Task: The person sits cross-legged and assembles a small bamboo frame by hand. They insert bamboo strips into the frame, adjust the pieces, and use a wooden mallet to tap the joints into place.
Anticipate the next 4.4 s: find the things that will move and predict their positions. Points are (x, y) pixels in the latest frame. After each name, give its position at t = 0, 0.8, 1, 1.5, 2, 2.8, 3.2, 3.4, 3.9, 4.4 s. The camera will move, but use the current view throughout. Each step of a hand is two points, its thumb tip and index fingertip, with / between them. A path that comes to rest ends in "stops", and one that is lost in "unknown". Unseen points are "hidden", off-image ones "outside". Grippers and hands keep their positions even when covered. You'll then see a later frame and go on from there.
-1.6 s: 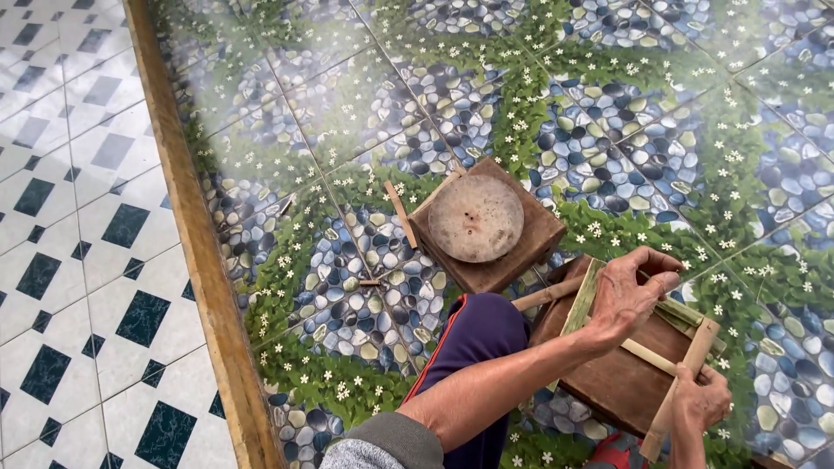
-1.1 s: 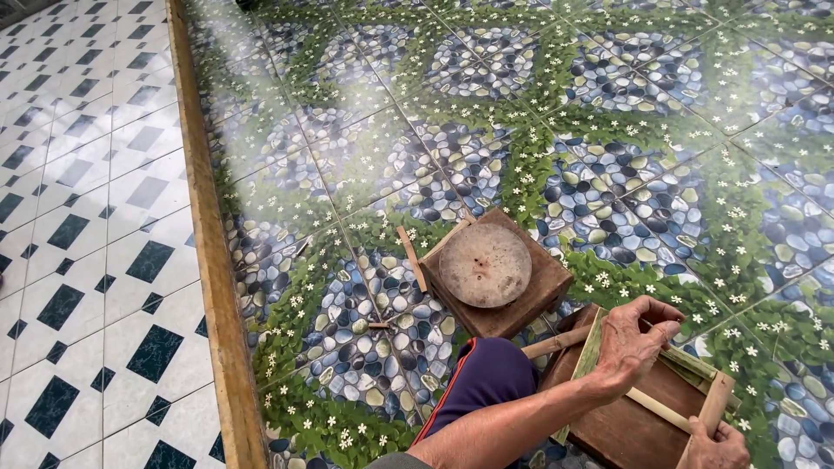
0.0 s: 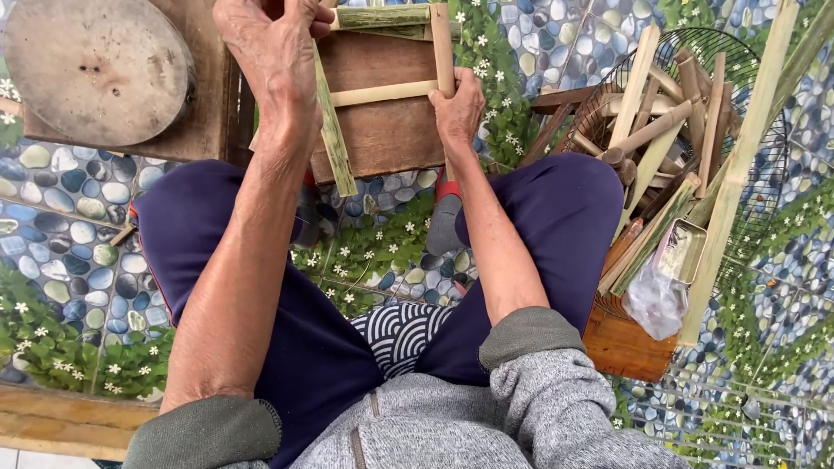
claw hammer with wooden handle: (615, 162) (615, 162) (615, 162) (614, 195) (641, 237) (549, 160) (570, 148) (574, 153) (566, 160) (559, 161)
bamboo frame: (378, 72) (380, 80) (380, 80) (380, 80) (380, 80) (380, 80) (380, 80) (380, 80) (385, 93) (388, 92)
short pale bamboo strip: (383, 92) (383, 92) (383, 92) (383, 92) (383, 92) (383, 92) (383, 92) (383, 92) (399, 103) (404, 101)
left hand: (313, 1)/(310, 14) outside outside outside (315, 14)/(304, 10) (434, 87)/(439, 84) (443, 88)/(446, 87) (451, 90)/(449, 89) (452, 88)/(451, 85) (456, 84)/(453, 87)
right hand: (435, 93)/(450, 76) (567, 68)/(568, 60) (635, 163)/(661, 160) (609, 187)/(610, 189) (643, 192)/(649, 192) (585, 79)/(547, 69) (597, 70)/(571, 76) (603, 74)/(575, 78) (588, 79)/(571, 83) (583, 81)/(560, 85)

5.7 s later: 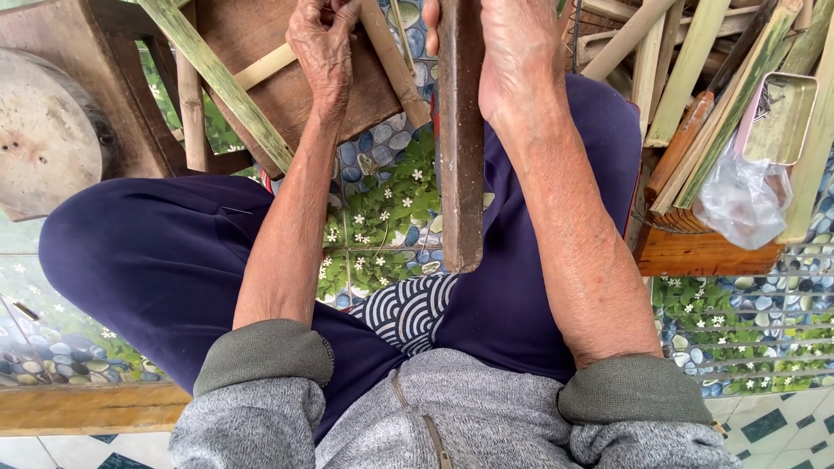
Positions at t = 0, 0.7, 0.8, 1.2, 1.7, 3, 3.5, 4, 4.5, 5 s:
claw hammer with wooden handle: (460, 111) (457, 117) (457, 117) (444, 120) (426, 89) (443, 123) (438, 116) (430, 110) (411, 94) (404, 81)
right hand: outside outside outside/(437, 1) outside/(414, 15) (391, 18)/(398, 13) (398, 14)/(391, 30) (390, 11)/(392, 10) (383, 25)/(394, 17) (372, 37)/outside (371, 36)/outside

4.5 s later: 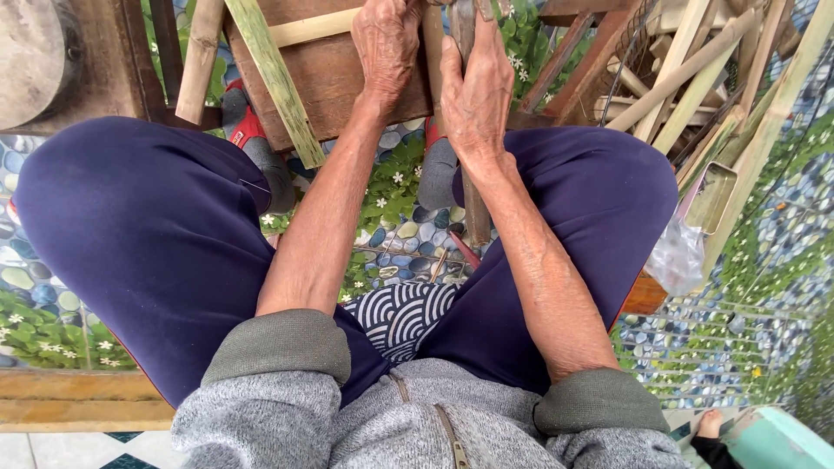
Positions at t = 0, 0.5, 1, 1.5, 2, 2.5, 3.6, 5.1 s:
claw hammer with wooden handle: (469, 104) (466, 90) (476, 87) (475, 86) (475, 87) (484, 87) (474, 88) (477, 89)
left hand: outside/(406, 7) outside outside outside outside outside stops
right hand: (448, 40)/outside (446, 38)/outside (456, 33)/outside (458, 38)/outside (458, 39)/(476, 12) (464, 37)/outside (449, 43)/(475, 8) (453, 41)/(478, 8)

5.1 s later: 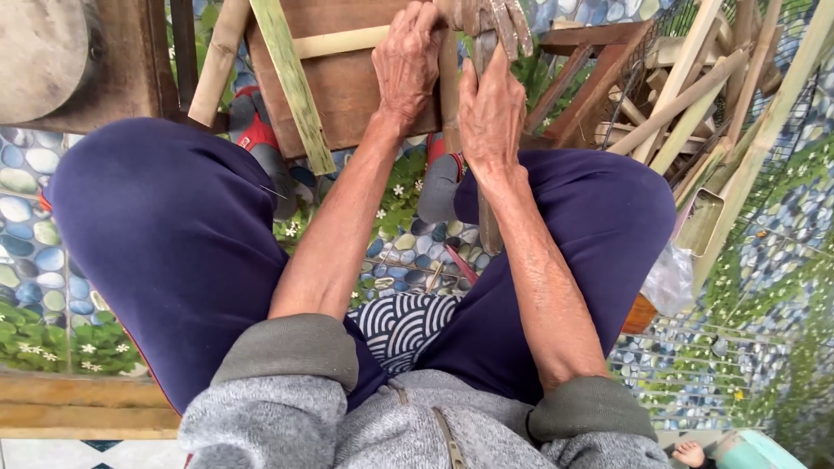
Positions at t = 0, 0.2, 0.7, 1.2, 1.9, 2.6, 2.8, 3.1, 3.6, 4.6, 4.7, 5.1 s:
claw hammer with wooden handle: (486, 111) (487, 111) (483, 110) (488, 102) (463, 81) (459, 83) (473, 94) (473, 108) stops
bamboo frame: (352, 36) (352, 36) (351, 31) (351, 29) (342, 27) stops
short pale bamboo strip: (365, 38) (363, 39) (363, 34) (362, 33) (352, 35) (350, 35) (351, 36) (351, 34) (353, 34) (354, 29) (349, 30) (353, 36)
right hand: (466, 64)/(492, 36) (472, 56)/(494, 32) (462, 60)/(491, 33) (480, 63)/(503, 38) (451, 43)/(458, 7) (452, 38)/(489, 7) (467, 42)/(507, 13) (455, 51)/(483, 34) (449, 59)/(467, 34) (452, 55)/(461, 60) (452, 53)/(457, 59) (453, 52)/(474, 36)

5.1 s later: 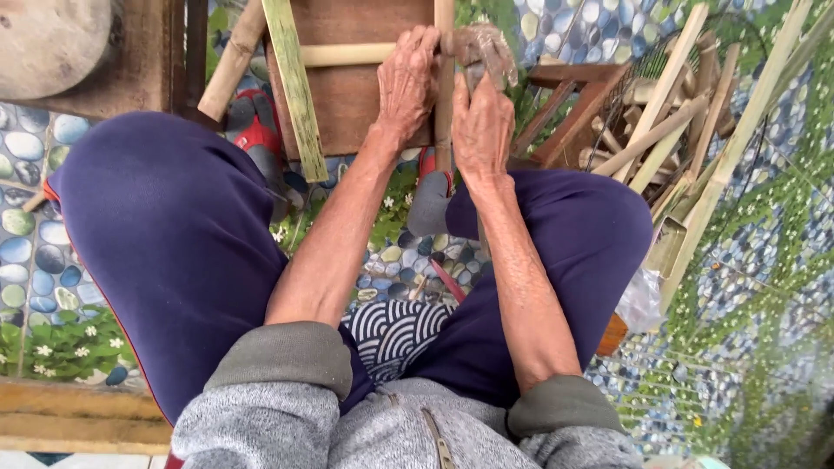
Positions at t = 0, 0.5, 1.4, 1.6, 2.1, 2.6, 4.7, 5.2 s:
claw hammer with wooden handle: (480, 128) (501, 163) (582, 133) (580, 131) (578, 133) (568, 137) (548, 135) (538, 139)
bamboo frame: (360, 47) (361, 43) (376, 32) (376, 32) (356, 29) (360, 35) (372, 39) (364, 40)
short pale bamboo strip: (367, 53) (370, 48) (456, 81) (456, 81) (456, 81) (456, 81) (456, 81) (416, 61)
left hand: (433, 53)/(435, 46) (428, 48)/(439, 31) outside outside (237, 39)/(234, 3) (248, 65)/(241, 23) (373, 41)/(384, 23) (433, 61)/(439, 49)
right hand: (463, 74)/(483, 62) (513, 92)/(508, 92) (671, 22)/(665, 21) (692, 14)/outside (682, 9)/outside (663, 6)/(652, 1) (606, 20)/(596, 35) (587, 27)/(584, 36)

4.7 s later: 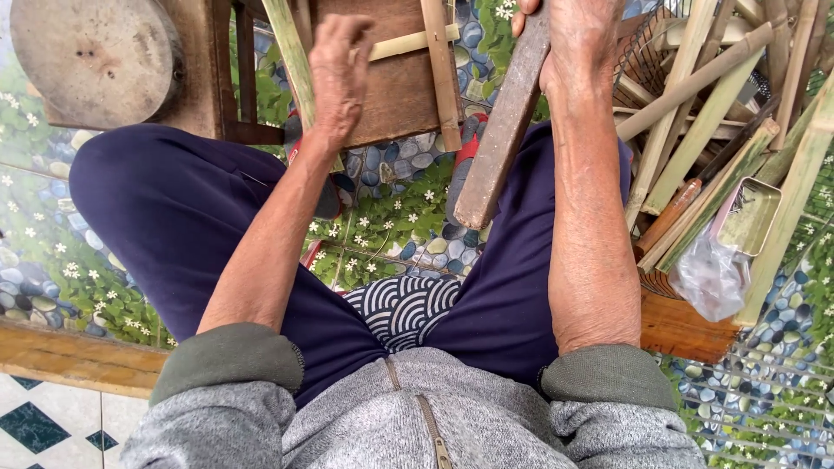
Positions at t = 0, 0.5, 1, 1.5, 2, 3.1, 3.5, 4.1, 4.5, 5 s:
claw hammer with wooden handle: (516, 94) (512, 101) (497, 101) (519, 85) (513, 91) (520, 98) (516, 102) (516, 106) (514, 104) (507, 110)
left hand: (363, 41)/(366, 22) (424, 49)/(424, 35) (370, 32)/(383, 21) outside (387, 4)/outside (403, 60)/(405, 35) (379, 46)/(391, 35) (429, 49)/(428, 39) (429, 44)/(427, 43) (428, 50)/(426, 46)

